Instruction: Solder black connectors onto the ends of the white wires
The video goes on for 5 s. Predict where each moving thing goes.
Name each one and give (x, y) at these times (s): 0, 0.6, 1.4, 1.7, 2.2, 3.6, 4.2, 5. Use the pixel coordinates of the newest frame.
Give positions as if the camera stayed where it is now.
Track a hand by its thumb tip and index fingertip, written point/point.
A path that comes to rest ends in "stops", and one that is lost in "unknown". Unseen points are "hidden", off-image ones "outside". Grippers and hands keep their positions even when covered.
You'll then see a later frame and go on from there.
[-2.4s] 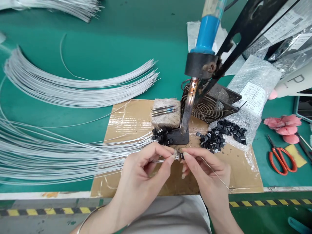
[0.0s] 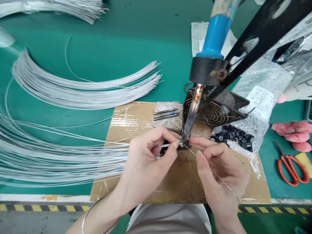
right hand: (167, 151)/(172, 163) (167, 152)/(172, 164) (165, 151)/(169, 163) (165, 151)/(169, 163) (165, 152)/(168, 164) (165, 150)/(167, 161) (166, 151)/(167, 163) (163, 151)/(164, 160)

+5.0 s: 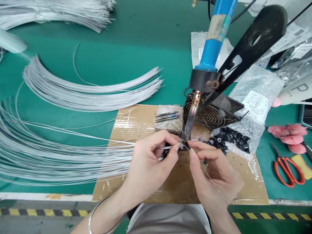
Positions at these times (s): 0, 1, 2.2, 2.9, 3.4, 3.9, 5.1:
thin silver solder wire: (207, 174) (206, 174) (205, 175) (205, 175) (214, 170) (250, 162) hidden
pair of white wires: (77, 135) (77, 134) (77, 134) (77, 134) (75, 138) (74, 143) (77, 144)
small black connector: (185, 146) (186, 146) (185, 146) (185, 147) (182, 149) (165, 144) (166, 145)
left hand: (147, 143)/(149, 150) (147, 144)/(150, 150) (147, 144)/(149, 151) (147, 144)/(150, 151) (138, 152)/(145, 158) (114, 151)/(119, 149) (88, 114)/(92, 117)
right hand: (163, 151)/(164, 160) (161, 150)/(162, 159) (159, 152)/(160, 158) (159, 153)/(160, 158) (175, 150)/(176, 158) (231, 154)/(219, 161) unknown

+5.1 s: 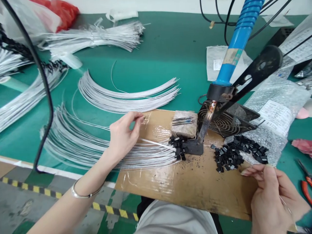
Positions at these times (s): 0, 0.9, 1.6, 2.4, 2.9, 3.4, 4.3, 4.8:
thin silver solder wire: hidden (187, 181) (192, 192) (220, 190) (206, 187) (218, 184) stops
pair of white wires: (100, 127) (104, 134) (116, 131) (118, 134) stops
left hand: (112, 116)/(114, 119) (126, 135)/(128, 140) (142, 147)/(144, 153) (152, 160)/(149, 168) (152, 165)/(153, 175) (155, 159)/(154, 168) (155, 161)/(155, 172) (155, 160)/(155, 169)

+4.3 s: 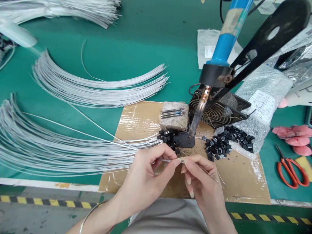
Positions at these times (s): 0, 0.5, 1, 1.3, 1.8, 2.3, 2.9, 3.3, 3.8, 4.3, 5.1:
thin silver solder wire: (209, 174) (209, 175) (209, 177) (210, 177) (208, 177) (211, 175) (212, 174) (209, 179) (247, 198) (252, 193) (226, 182)
pair of white wires: (97, 131) (97, 132) (98, 133) (97, 133) (97, 132) (98, 133) (97, 133) (98, 133) (97, 134) (99, 137) (98, 138)
small black connector: hidden hidden hidden hidden hidden hidden hidden hidden (216, 160) (222, 163) (196, 162)
left hand: (146, 156)/(146, 167) (145, 154)/(146, 164) (146, 154)/(147, 163) (148, 154)/(148, 164) (145, 154)/(147, 162) (145, 155)/(149, 163) (145, 154)/(147, 162) (144, 155)/(149, 162) (145, 153)/(148, 158) (146, 154)/(150, 160) (146, 153)/(148, 161)
right hand: (156, 159)/(153, 164) (157, 158)/(152, 161) (157, 157)/(151, 158) (164, 157)/(154, 153) (154, 157)/(151, 157) (157, 158)/(154, 161) (158, 156)/(154, 158) (157, 157)/(153, 158) (187, 157)/(187, 158) (189, 159)/(190, 157) (168, 156)/(165, 155)

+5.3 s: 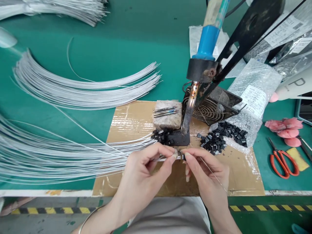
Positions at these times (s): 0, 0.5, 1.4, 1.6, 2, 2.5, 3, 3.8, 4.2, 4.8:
thin silver solder wire: (214, 174) (211, 174) (212, 175) (207, 169) (203, 165) (204, 160) stops
pair of white wires: (89, 138) (89, 137) (89, 135) (90, 133) (92, 129) (93, 126) stops
small black connector: (183, 156) (180, 157) (182, 153) (181, 148) (181, 140) (181, 136) stops
left hand: (143, 153)/(146, 160) (144, 155)/(147, 163) (145, 152)/(147, 159) (144, 147)/(145, 154) (146, 139)/(147, 144) (147, 135)/(149, 141) stops
right hand: (157, 152)/(154, 152) (155, 153)/(151, 154) (169, 150)/(153, 145) (174, 149)/(167, 144) (166, 147)/(166, 159) (164, 145)/(168, 156) (163, 145)/(167, 155) (163, 146)/(166, 157) stops

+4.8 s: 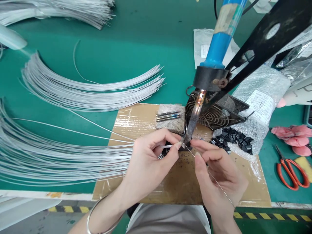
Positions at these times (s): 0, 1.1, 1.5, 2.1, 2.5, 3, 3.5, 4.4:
right hand: (166, 153)/(168, 165) (166, 151)/(168, 163) (165, 151)/(166, 162) (164, 151)/(165, 161) (166, 152)/(166, 163) (163, 152)/(162, 160) stops

